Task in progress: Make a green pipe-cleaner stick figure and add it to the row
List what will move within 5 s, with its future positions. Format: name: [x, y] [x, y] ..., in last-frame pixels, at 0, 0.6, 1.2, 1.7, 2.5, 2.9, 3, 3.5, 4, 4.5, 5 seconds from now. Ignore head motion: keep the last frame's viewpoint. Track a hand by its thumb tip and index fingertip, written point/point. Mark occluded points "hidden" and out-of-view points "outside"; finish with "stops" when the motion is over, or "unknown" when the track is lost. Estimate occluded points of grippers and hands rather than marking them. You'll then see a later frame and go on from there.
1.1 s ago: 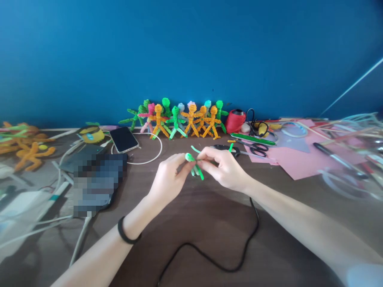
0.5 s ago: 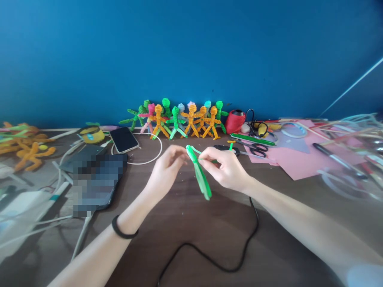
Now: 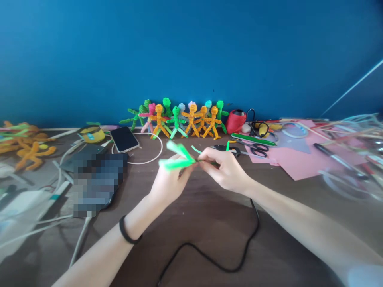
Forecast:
green pipe-cleaner bundle: [184, 160] [190, 154] [194, 166] [200, 177] [189, 158] [192, 153] [193, 154] [193, 168] [188, 185] [201, 188] [191, 165]
left hand: [194, 163]/[195, 165] [188, 156]/[187, 168] [196, 163]/[190, 173] [192, 155]/[195, 164] [198, 159]/[198, 172] [182, 157]/[185, 154] [186, 161]/[191, 154] [194, 161]/[191, 168] [196, 159]/[199, 168] [191, 165]/[197, 159] [197, 161]/[198, 173]
right hand: [200, 164]/[203, 169] [201, 164]/[202, 170] [201, 164]/[202, 169] [203, 163]/[203, 170] [200, 166]/[199, 172] [201, 161]/[203, 166] [201, 161]/[203, 166] [200, 164]/[202, 168] [200, 166]/[198, 170] [200, 163]/[203, 168] [200, 169]/[197, 174]

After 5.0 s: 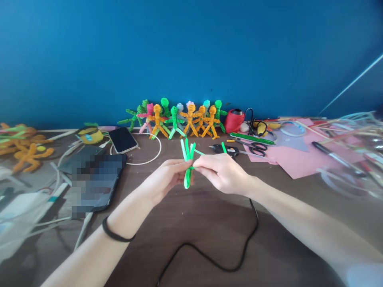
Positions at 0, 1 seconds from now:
green pipe-cleaner bundle: [189, 165] [188, 174]

